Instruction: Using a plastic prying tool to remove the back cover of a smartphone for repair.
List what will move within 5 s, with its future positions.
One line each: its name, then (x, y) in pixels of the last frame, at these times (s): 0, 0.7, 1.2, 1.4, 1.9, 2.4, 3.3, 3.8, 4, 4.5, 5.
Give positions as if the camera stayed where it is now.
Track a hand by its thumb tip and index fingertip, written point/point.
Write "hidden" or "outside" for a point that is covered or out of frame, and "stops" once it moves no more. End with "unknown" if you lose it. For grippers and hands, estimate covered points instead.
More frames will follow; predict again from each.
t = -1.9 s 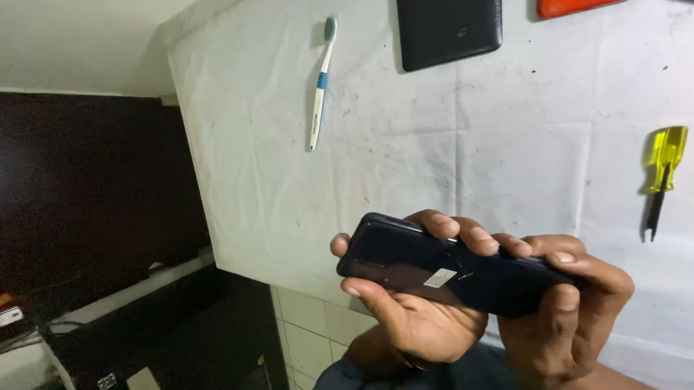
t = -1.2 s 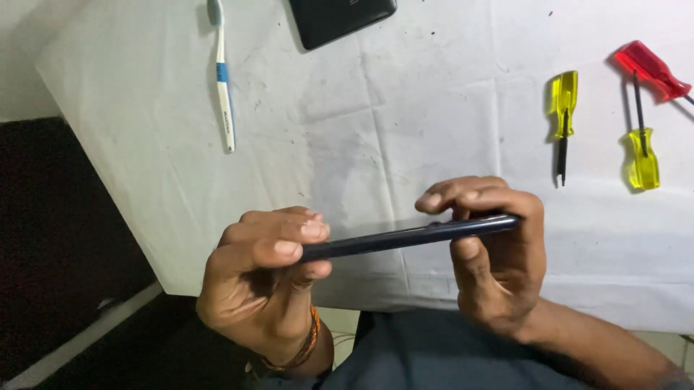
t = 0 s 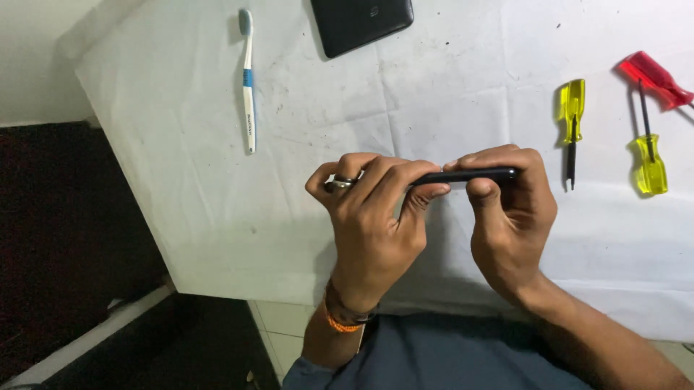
black smartphone with white sticker: (425, 178) (413, 173) (416, 98) (356, 135) (364, 123) (427, 99) (424, 103) (426, 75) (429, 66) (430, 125) (396, 55)
left hand: (445, 178)/(434, 178) (415, 177)/(410, 178) (300, 184)/(235, 138) (281, 139)/(359, 68) (325, 112)/(376, 63) (372, 122)/(350, 63) (374, 37)/(393, 47) (496, 159)/(480, 96) (503, 166)/(489, 93) outside (531, 140)/(464, 10)
right hand: (479, 178)/(473, 169) (463, 178)/(448, 159) (505, 118)/(487, 119) (446, 151)/(443, 149) (339, 171)/(331, 107) (480, 108)/(468, 80) (446, 107)/(421, 79) (483, 66)/(437, 74) (477, 69)/(449, 64) (450, 88)/(400, 66) (469, 92)/(423, 99)

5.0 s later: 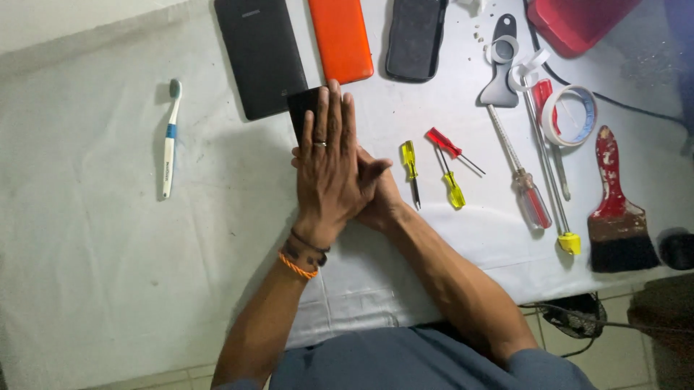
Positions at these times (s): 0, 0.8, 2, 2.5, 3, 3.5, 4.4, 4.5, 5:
black smartphone with white sticker: (309, 117) (323, 164) (347, 180) (331, 153) (316, 173) (309, 163) (308, 157) (313, 159) (304, 158)
left hand: (392, 165)/(348, 95) (336, 63)/(292, 13) (365, 102)/(329, 52) (276, 131)/(314, 147) (282, 149)/(318, 137) (268, 147)/(320, 128) (277, 145)/(314, 125) (285, 147)/(323, 127) (275, 143)/(315, 127)
right hand: (356, 145)/(327, 150) (342, 150)/(312, 152) (353, 146)/(326, 129) (365, 148)/(341, 151) (290, 173)/(286, 122) (307, 188)/(313, 137) (388, 112)/(379, 103) (372, 139)/(362, 115) (324, 192)/(321, 157)

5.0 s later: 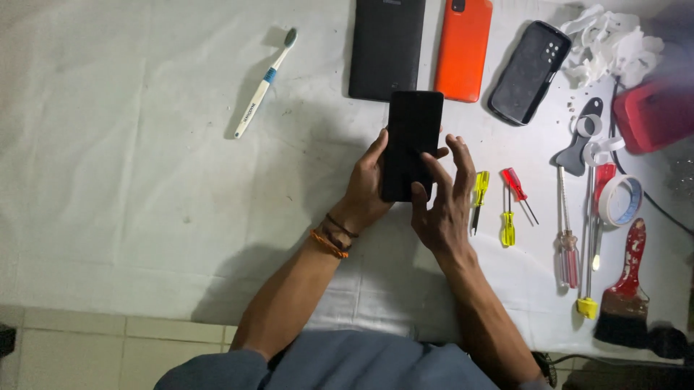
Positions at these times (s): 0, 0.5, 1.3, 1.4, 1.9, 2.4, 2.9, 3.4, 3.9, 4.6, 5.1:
black smartphone with white sticker: (412, 146) (409, 143) (411, 142) (411, 143) (406, 144) (403, 133) (395, 131) (402, 122) (423, 121) (492, 93) (530, 65)
black phone case: (529, 73) (529, 73) (529, 73) (529, 73) (529, 73) (478, 94) (403, 126) (404, 121) (424, 120) (493, 93) (530, 65)
left hand: (395, 123)/(432, 122) (389, 125)/(421, 121) (388, 125)/(418, 115) (388, 123)/(419, 112) (396, 128)/(414, 111) (372, 123)/(390, 108) (371, 117)/(361, 92) (394, 137)/(377, 93) (400, 162)/(385, 108) (404, 150)/(410, 120) (401, 149)/(412, 135)
right hand: (415, 183)/(427, 151) (409, 176)/(413, 147) (489, 171)/(459, 229) (495, 170)/(462, 229) (532, 107)/(552, 112) (505, 135)/(508, 143) (429, 173)/(432, 165) (412, 173)/(422, 141) (418, 168)/(424, 150) (492, 134)/(491, 121) (534, 94)/(533, 89)

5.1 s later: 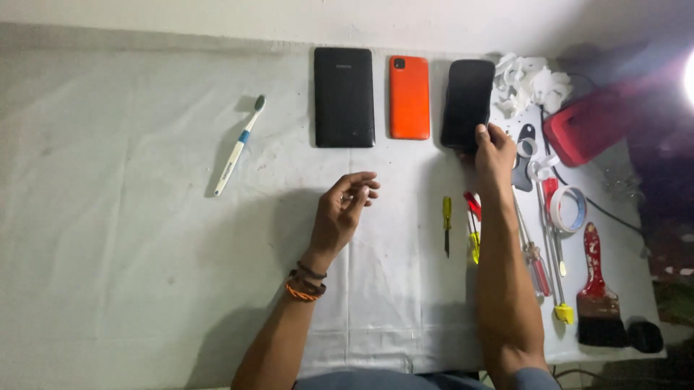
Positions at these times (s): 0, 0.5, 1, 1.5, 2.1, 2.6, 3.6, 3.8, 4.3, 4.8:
orange smartphone: (409, 97) (409, 97) (409, 97) (409, 97) (409, 97) (429, 108) (401, 175) (389, 179) (371, 180) (390, 177)
left hand: (366, 188)/(374, 175) (362, 190)/(373, 181) (358, 181)/(366, 156) (386, 212)/(408, 185) (360, 192)/(369, 163) (356, 187)/(367, 170) (368, 161)/(376, 144) (366, 182)/(361, 159) (344, 165)/(374, 148) (370, 174)/(397, 163)
right hand: (476, 128)/(474, 124) (473, 117)/(479, 120) (402, 174)/(401, 148) (412, 188)/(420, 149) (379, 129)/(413, 109) (426, 132)/(427, 134) (401, 208)/(392, 190) (398, 211)/(385, 194) (399, 207)/(386, 233) (361, 211)/(370, 164)

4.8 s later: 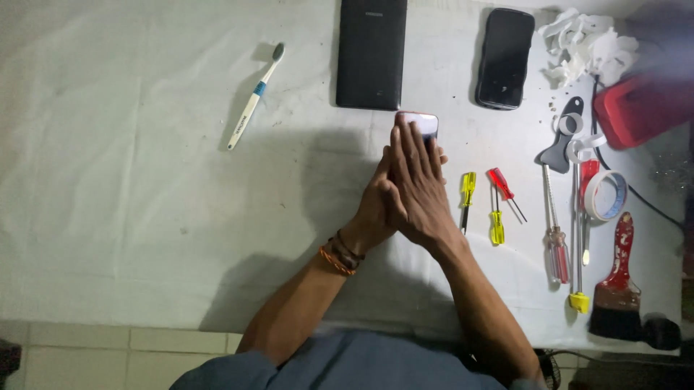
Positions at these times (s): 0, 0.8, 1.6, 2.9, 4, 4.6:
orange smartphone: (415, 146) (417, 169) (417, 172) (400, 160) (437, 190) (432, 186)
left hand: (393, 141)/(423, 131) (388, 148)/(439, 142) (385, 146)/(436, 137) (372, 135)/(413, 125) (424, 170)/(445, 155) (425, 168)/(446, 146)
right hand: (380, 180)/(394, 129) (438, 209)/(412, 192) (507, 109)/(507, 127) (460, 183)/(470, 128) (476, 152)/(471, 152) (447, 146)/(456, 156)

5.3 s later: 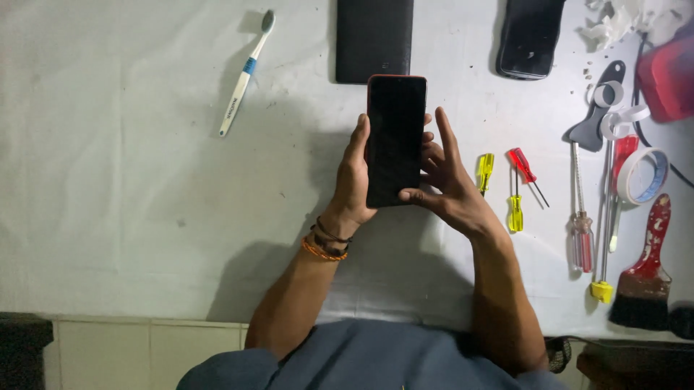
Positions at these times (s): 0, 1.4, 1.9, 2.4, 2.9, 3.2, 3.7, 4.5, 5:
orange smartphone: (395, 141) (406, 149) (398, 124) (407, 156) (421, 165) (404, 141) (391, 115) (427, 161) (419, 152)
left hand: (367, 121)/(423, 112) (375, 127)/(414, 103) (364, 122)/(405, 106) (381, 124)/(417, 109) (401, 131)/(428, 102) (372, 117)/(428, 116) (354, 112)/(404, 104) (401, 135)/(441, 123) (389, 125)/(452, 129)
right hand: (400, 198)/(441, 113) (444, 66)/(463, 11) (354, 184)/(366, 125) (397, 55)/(406, 4) (401, 123)/(415, 70) (362, 220)/(376, 170) (361, 164)/(361, 112) (465, 63)/(478, 23) (452, 161)/(429, 166)

